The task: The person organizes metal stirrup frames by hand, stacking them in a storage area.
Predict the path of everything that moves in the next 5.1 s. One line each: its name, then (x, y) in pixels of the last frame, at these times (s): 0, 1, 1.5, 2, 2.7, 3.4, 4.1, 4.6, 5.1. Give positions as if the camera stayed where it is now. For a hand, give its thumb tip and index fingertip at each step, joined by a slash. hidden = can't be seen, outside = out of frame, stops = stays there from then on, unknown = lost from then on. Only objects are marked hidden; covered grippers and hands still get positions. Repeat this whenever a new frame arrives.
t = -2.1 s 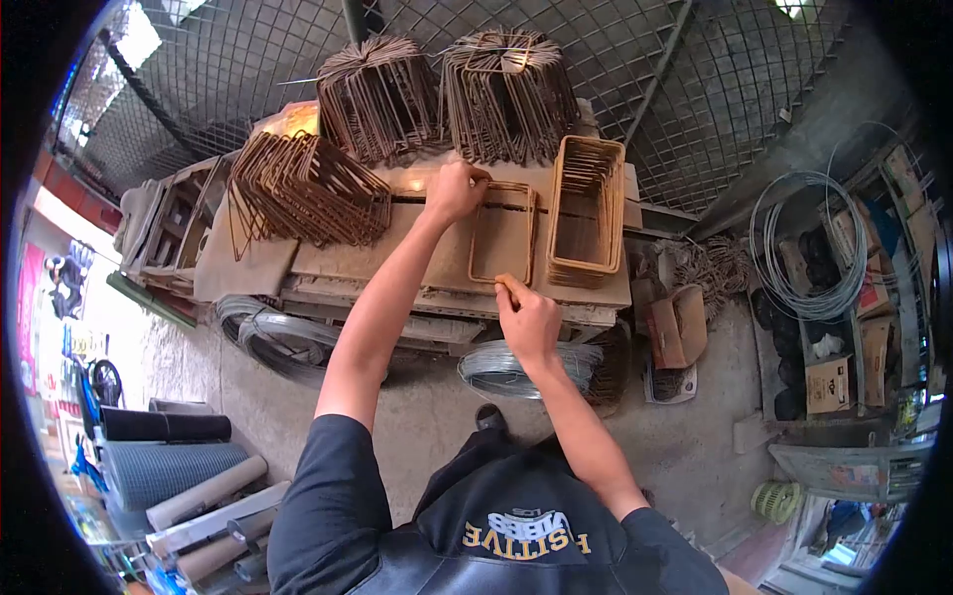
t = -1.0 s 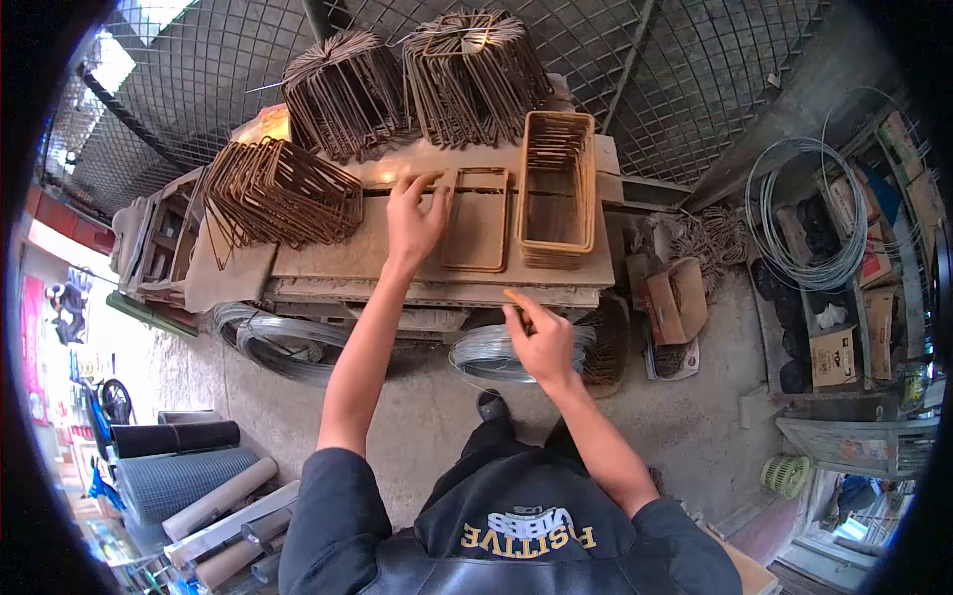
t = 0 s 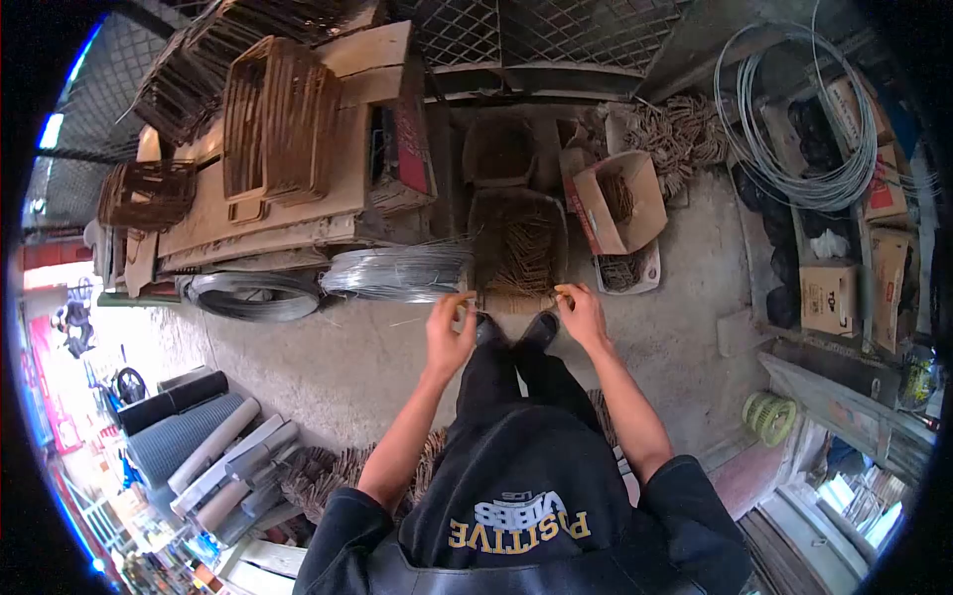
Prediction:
rusty rectangular metal stirrup: hidden (517, 228) (512, 223) (521, 232) (554, 255) (226, 279) (202, 186) (226, 166) (243, 170)
left hand: (471, 308)/(472, 295) (490, 231)/(486, 229) (483, 234)/(478, 231) (495, 231)/(492, 230) (497, 278)/(493, 264) (182, 302)/(174, 291) (178, 148)/(183, 136) (218, 116)/(224, 105) (241, 121)/(246, 113)
right hand: (560, 295)/(558, 288) (534, 211)/(539, 209) (534, 211)/(540, 208) (539, 233)/(541, 230) (616, 271)/(619, 266) (293, 297)/(294, 261) (220, 253)/(219, 239) (222, 230)/(225, 221) (232, 227)/(236, 218)

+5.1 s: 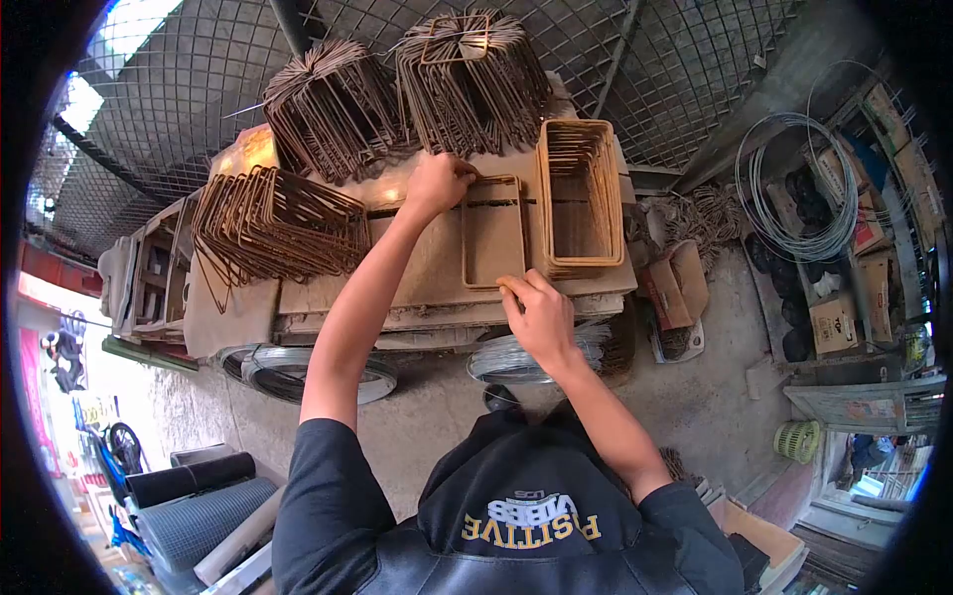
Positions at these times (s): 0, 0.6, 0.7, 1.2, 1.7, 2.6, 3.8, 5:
rusty rectangular metal stirrup: hidden hidden hidden hidden hidden (585, 313) (640, 320) (579, 331)
left hand: (470, 178)/(470, 171) (471, 177)/(463, 162) (469, 181)/(459, 167) (536, 329)/(527, 317) (672, 360)/(675, 351) (558, 321)/(557, 322) (614, 332)/(611, 333) (513, 358)/(506, 348)
right hand: (506, 290)/(504, 281) (518, 308)/(517, 287) (533, 322)/(532, 299) (682, 347)/(679, 335) (698, 345)/(696, 340) (607, 296)/(611, 298) (664, 329)/(664, 328) (643, 339)/(648, 324)

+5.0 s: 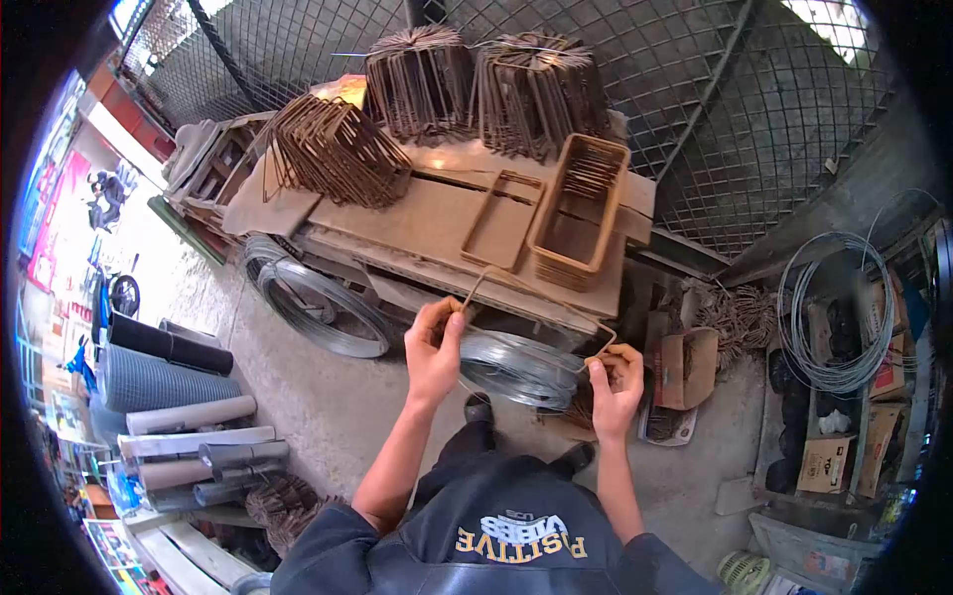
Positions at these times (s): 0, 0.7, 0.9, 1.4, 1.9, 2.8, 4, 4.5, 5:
rusty rectangular metal stirrup: (533, 320) (483, 212) (497, 212) (501, 216) stops
left hand: (462, 314)/(462, 305) (466, 150)/(469, 144) (492, 158)/(494, 152) (504, 165)/(505, 159) (505, 168)/(507, 164) (519, 329)/(513, 313) (580, 384)/(580, 381) (589, 361)/(586, 351) (588, 360)/(590, 348)
right hand: (597, 361)/(608, 349) (474, 282)/(475, 271) (475, 261)/(476, 253) (476, 255)/(479, 250) (482, 259)/(483, 253) (643, 394)/(644, 385) (624, 396)/(625, 393) (618, 364)/(619, 355) (619, 368)/(617, 359)

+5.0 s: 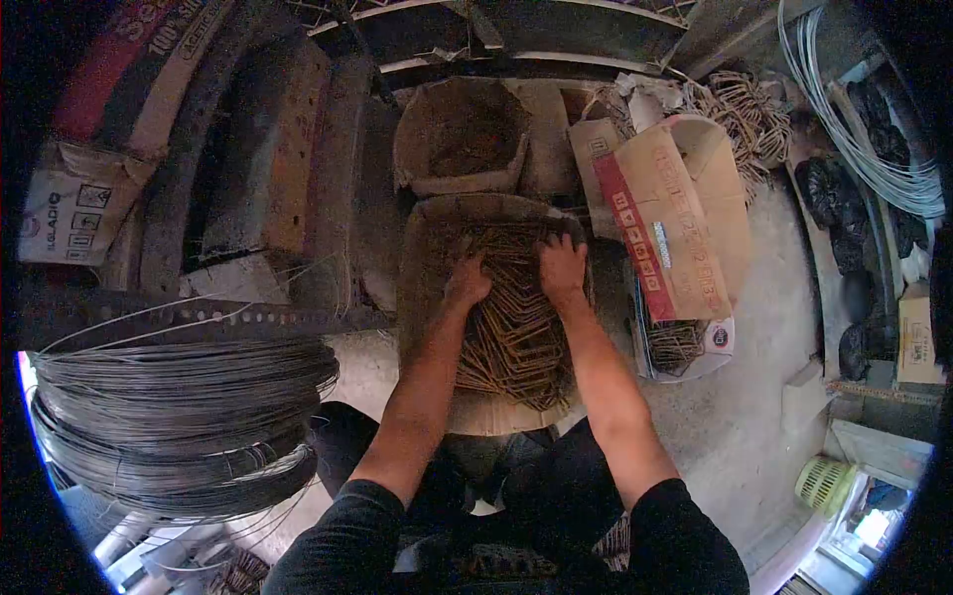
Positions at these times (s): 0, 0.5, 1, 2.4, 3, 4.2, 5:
rusty rectangular metal stirrup: (515, 245) (505, 229) hidden hidden hidden hidden hidden
left hand: (486, 268)/(483, 242) (468, 262)/(459, 236) unknown

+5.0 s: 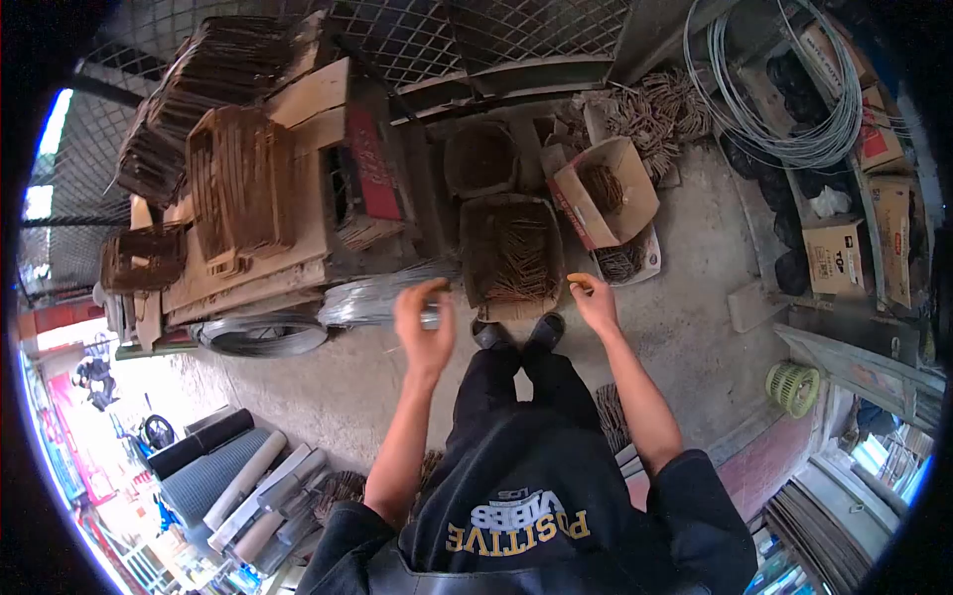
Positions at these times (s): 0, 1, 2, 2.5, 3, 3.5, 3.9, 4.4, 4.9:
rusty rectangular metal stirrup: hidden (515, 224) (517, 227) (370, 283) (216, 324) (183, 267) (213, 229) (217, 226) (210, 233)
left hand: (447, 298)/(441, 284) (496, 236)/(490, 219) (497, 276)/(472, 238) (327, 324)/(315, 313) (186, 346)/(172, 340) (156, 242)/(156, 226) (200, 178)/(202, 170) (204, 176)/(208, 169) (188, 253)/(186, 238)
right hand: (572, 283)/(569, 276) (515, 212)/(532, 213) (562, 257)/(586, 226) (455, 295)/(459, 267) (281, 333)/(283, 308) (222, 335)/(211, 310) (217, 308)/(217, 277) (218, 300)/(219, 269) (243, 306)/(242, 277)

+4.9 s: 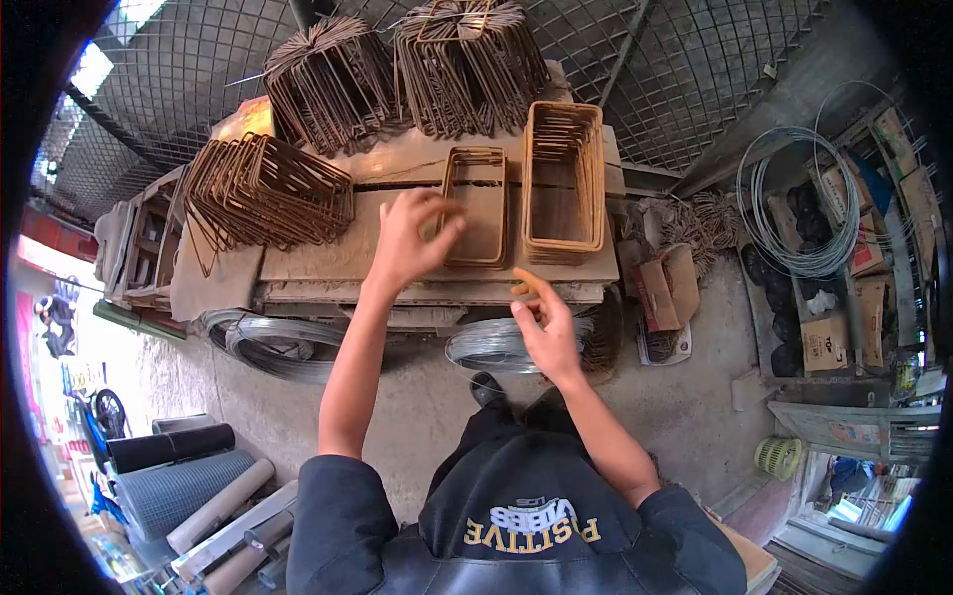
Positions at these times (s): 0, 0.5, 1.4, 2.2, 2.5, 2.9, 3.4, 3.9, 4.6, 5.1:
rusty rectangular metal stirrup: hidden hidden hidden (597, 304) (594, 299) (607, 295) (661, 296) (701, 299) (487, 293) (460, 248)
left hand: (456, 215)/(451, 197) (483, 271)/(481, 246) (659, 332)/(659, 326) (591, 304)/(587, 299) (586, 302)/(581, 301) (597, 290)/(598, 285) (665, 320)/(658, 304) (696, 328)/(684, 313) (465, 341)/(462, 336) (435, 285)/(434, 280)
right hand: (514, 304)/(518, 273) (621, 321)/(618, 297) (666, 340)/(662, 334) (605, 300)/(607, 296) (602, 301)/(603, 300) (615, 290)/(614, 290) (679, 324)/(673, 326) (740, 336)/(728, 337) (554, 350)/(543, 342) (505, 321)/(499, 292)

